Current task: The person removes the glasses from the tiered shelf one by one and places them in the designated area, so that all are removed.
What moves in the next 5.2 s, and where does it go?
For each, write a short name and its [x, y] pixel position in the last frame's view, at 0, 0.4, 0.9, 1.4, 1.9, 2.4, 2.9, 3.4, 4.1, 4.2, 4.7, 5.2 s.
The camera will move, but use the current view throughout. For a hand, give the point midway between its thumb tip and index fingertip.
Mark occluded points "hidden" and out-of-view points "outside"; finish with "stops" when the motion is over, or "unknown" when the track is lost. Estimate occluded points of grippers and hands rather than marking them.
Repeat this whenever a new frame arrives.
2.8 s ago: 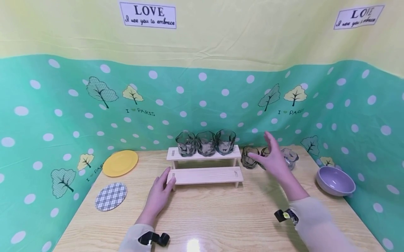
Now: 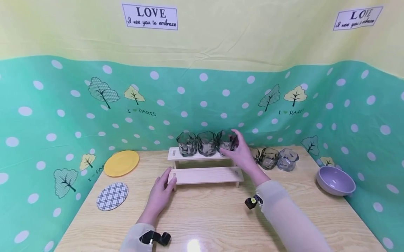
smoky gray glass cup: [227, 142] [228, 143] [233, 145] [240, 149] [248, 155] [254, 159] [257, 164] [256, 169] [257, 173] stops
right hand: [224, 139] [226, 140] [231, 142] [237, 147] [246, 153] [254, 157] [256, 162] [255, 166] [256, 171] stops

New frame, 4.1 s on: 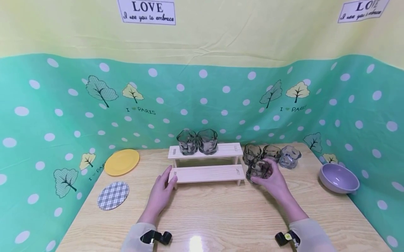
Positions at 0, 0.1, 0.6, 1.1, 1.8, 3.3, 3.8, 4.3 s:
right hand: [257, 169] [257, 170] [257, 171] [257, 170] [256, 157] [213, 137] [207, 138] [205, 139]

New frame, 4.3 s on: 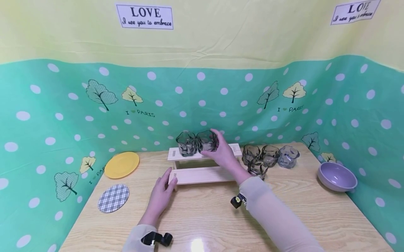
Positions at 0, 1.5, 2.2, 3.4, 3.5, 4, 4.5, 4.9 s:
smoky gray glass cup: [207, 142] [208, 149] [218, 159] [272, 158] [276, 158] [283, 162] [280, 164] [278, 167]
right hand: [204, 140] [204, 149] [215, 159] [271, 154] [275, 155] [282, 159] [278, 163] [276, 166]

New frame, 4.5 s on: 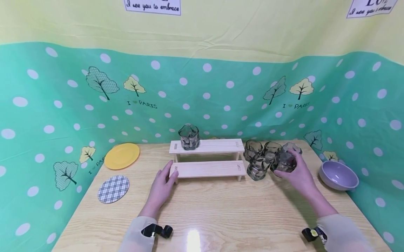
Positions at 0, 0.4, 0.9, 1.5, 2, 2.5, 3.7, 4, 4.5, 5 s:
right hand: [281, 161] [278, 164] [276, 164] [277, 164] [278, 155] [258, 149] [208, 138] [200, 136] [191, 135] [186, 134]

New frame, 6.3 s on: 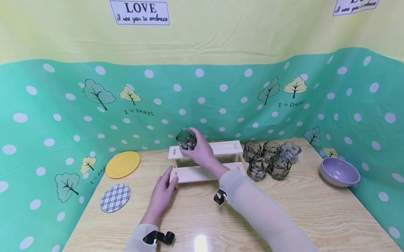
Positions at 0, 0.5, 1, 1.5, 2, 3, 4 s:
smoky gray glass cup: [186, 140] [187, 141] [188, 142] [194, 146] [206, 152] [244, 162] [295, 160]
right hand: [182, 139] [182, 140] [183, 140] [189, 143] [199, 150] [239, 159] [293, 157]

